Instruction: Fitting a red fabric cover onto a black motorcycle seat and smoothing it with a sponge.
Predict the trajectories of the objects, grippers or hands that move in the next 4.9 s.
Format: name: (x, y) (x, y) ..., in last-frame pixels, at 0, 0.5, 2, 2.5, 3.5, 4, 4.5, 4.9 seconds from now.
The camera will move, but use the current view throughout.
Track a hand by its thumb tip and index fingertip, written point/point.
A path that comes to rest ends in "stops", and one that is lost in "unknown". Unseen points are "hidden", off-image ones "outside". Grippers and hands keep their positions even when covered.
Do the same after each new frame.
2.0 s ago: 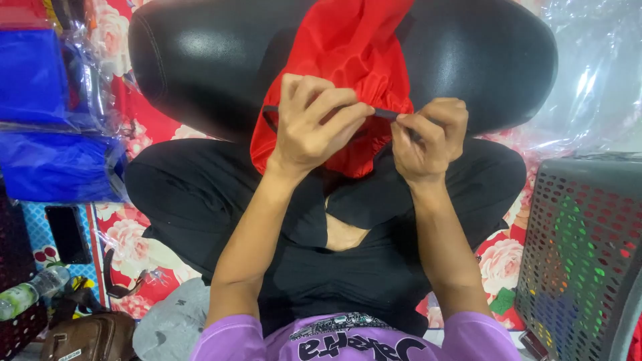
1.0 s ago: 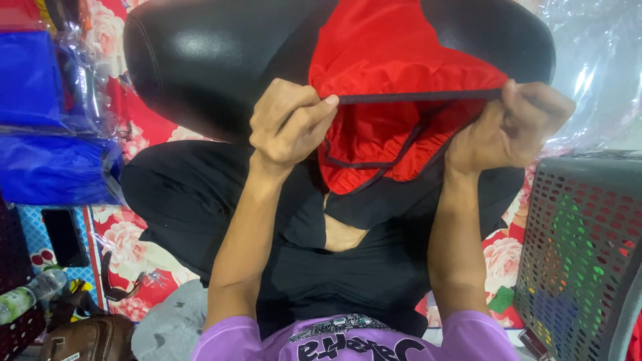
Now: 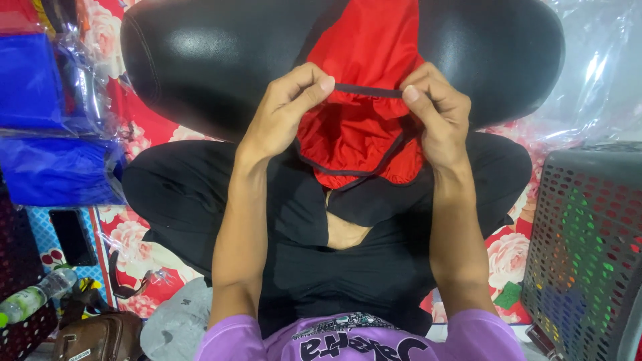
red fabric seat cover: (363, 88) (370, 89) (370, 80) (365, 70) (365, 82) (367, 76) (372, 85) (377, 85)
left hand: (330, 82)/(322, 105) (321, 91)/(342, 76) (350, 89)/(362, 63) (386, 93)/(370, 80) (336, 81)/(349, 95) (371, 101)/(376, 108) (340, 77)/(338, 95) (323, 66)/(322, 82)
right hand: (407, 88)/(405, 112) (427, 86)/(415, 76) (434, 73)/(425, 61) (397, 88)/(404, 81) (405, 79)/(401, 82) (405, 91)/(406, 101) (450, 70)/(445, 82) (480, 61)/(472, 73)

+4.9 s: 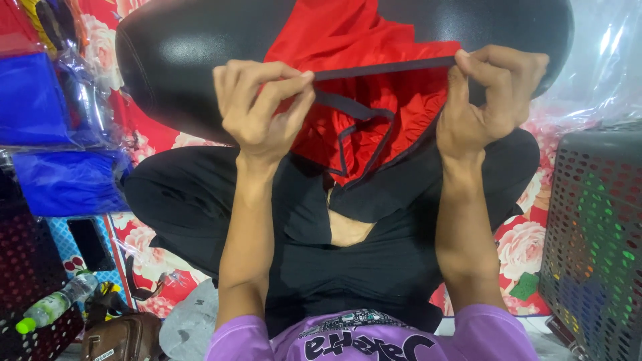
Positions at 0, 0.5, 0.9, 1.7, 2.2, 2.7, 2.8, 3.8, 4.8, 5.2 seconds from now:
red fabric seat cover: (361, 80) (352, 79) (346, 75) (336, 76) (352, 78) (341, 72) (342, 73) (345, 70) (363, 74) (350, 71)
left hand: (305, 65)/(303, 82) (316, 80)/(313, 105) (305, 77)/(314, 81) (326, 88)/(331, 102) (292, 72)/(292, 91) (334, 87)/(335, 91) (326, 82)/(321, 104) (375, 108)/(364, 96) (311, 71)/(312, 86) (330, 78)/(336, 69)
right hand: (470, 46)/(460, 60) (417, 80)/(432, 111) (401, 70)/(407, 77) (396, 92)/(395, 109) (461, 62)/(450, 65) (397, 80)/(396, 86) (412, 74)/(433, 109) (434, 94)/(435, 113) (481, 46)/(471, 54) (408, 66)/(414, 65)

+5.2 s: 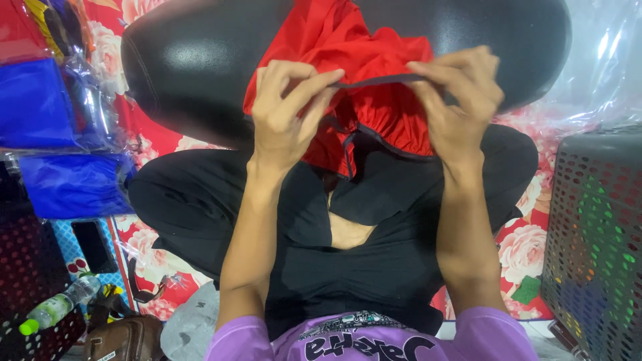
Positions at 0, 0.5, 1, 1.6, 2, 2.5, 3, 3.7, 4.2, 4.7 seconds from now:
red fabric seat cover: (349, 74) (338, 76) (337, 78) (342, 75) (326, 69) (326, 75) (345, 76) (337, 75) (344, 77) (334, 71)
left hand: (330, 81)/(336, 72) (349, 116)/(329, 112) (311, 92)/(320, 94) (310, 96)/(303, 58) (359, 97)/(364, 100) (339, 98)/(335, 97) (299, 82)/(297, 93) (332, 107)/(330, 105) (302, 80)/(310, 100) (356, 102)/(359, 117)
right hand: (406, 69)/(412, 67) (386, 106)/(389, 98) (436, 94)/(434, 105) (419, 84)/(416, 92) (398, 98)/(401, 108) (414, 72)/(405, 86) (476, 48)/(464, 55) (404, 99)/(396, 103) (445, 91)/(437, 112) (396, 85)/(391, 118)

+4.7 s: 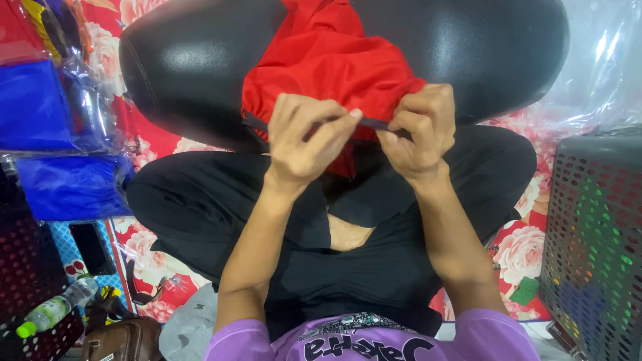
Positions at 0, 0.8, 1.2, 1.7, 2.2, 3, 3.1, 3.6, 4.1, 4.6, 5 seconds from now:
red fabric seat cover: (331, 74) (349, 74) (328, 76) (330, 74) (338, 70) (337, 70) (344, 70) (339, 66) stops
left hand: (353, 105)/(356, 120) (308, 78)/(306, 93) (330, 105)/(335, 99) (309, 82)/(316, 90) (361, 107)/(362, 101) (325, 83)/(324, 96) (324, 85)/(324, 94) (335, 85)/(335, 72) (349, 109)/(338, 103) (342, 98)/(333, 90) (340, 92)/(344, 110)
right hand: (393, 88)/(389, 121) (470, 62)/(464, 78) (381, 104)/(380, 102) (407, 88)/(404, 95) (432, 84)/(424, 120) (424, 69)/(418, 80) (458, 62)/(444, 77) (410, 72)/(411, 62) (388, 95)/(390, 87) (426, 95)/(430, 102) (396, 96)/(397, 108)

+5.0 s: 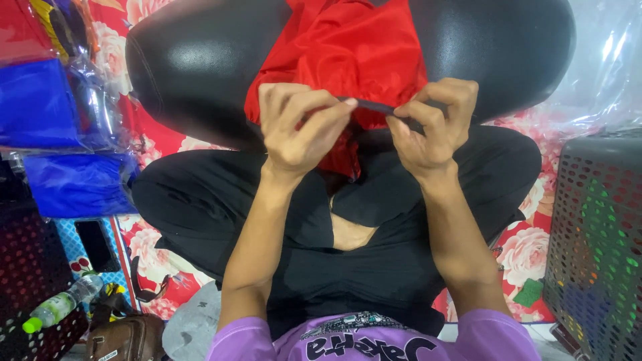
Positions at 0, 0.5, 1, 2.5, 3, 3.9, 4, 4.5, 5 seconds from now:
red fabric seat cover: (343, 66) (353, 68) (350, 69) (349, 67) (344, 71) (364, 81) (362, 82) (359, 85) (353, 75)
left hand: (345, 91)/(349, 109) (325, 82)/(322, 96) (314, 75)/(310, 88) (342, 88)/(346, 100) (306, 77)/(308, 83) (330, 81)/(332, 84) (327, 83)/(329, 94) (323, 81)/(322, 91) (347, 97)/(345, 95)
right hand: (401, 95)/(402, 107) (433, 69)/(426, 82) (389, 83)/(403, 78) (387, 90)/(395, 99) (413, 79)/(408, 84) (386, 90)/(397, 73) (397, 80)/(401, 84) (400, 75)/(399, 78) (379, 94)/(372, 96)

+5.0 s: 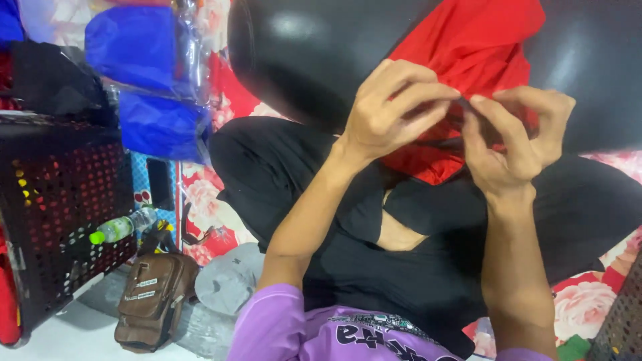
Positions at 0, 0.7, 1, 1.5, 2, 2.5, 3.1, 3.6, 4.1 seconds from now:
red fabric seat cover: (463, 70) (464, 70) (467, 68) (474, 72) (466, 76) (487, 64) (486, 76) (478, 74) (454, 79)
left hand: (449, 93)/(452, 90) (446, 77)/(434, 94) (442, 79)/(444, 75) (440, 83)/(431, 82) (405, 82)/(423, 76) (470, 119)/(470, 86) (410, 67)/(430, 77) (417, 63)/(422, 63) (421, 87)/(423, 72)
right hand: (482, 97)/(477, 96) (576, 87)/(564, 86) (558, 83)/(561, 81) (545, 106)/(493, 76) (488, 105)/(481, 106) (519, 94)/(516, 107) (580, 83)/(570, 94) (557, 76)/(567, 73) (500, 98)/(514, 90)

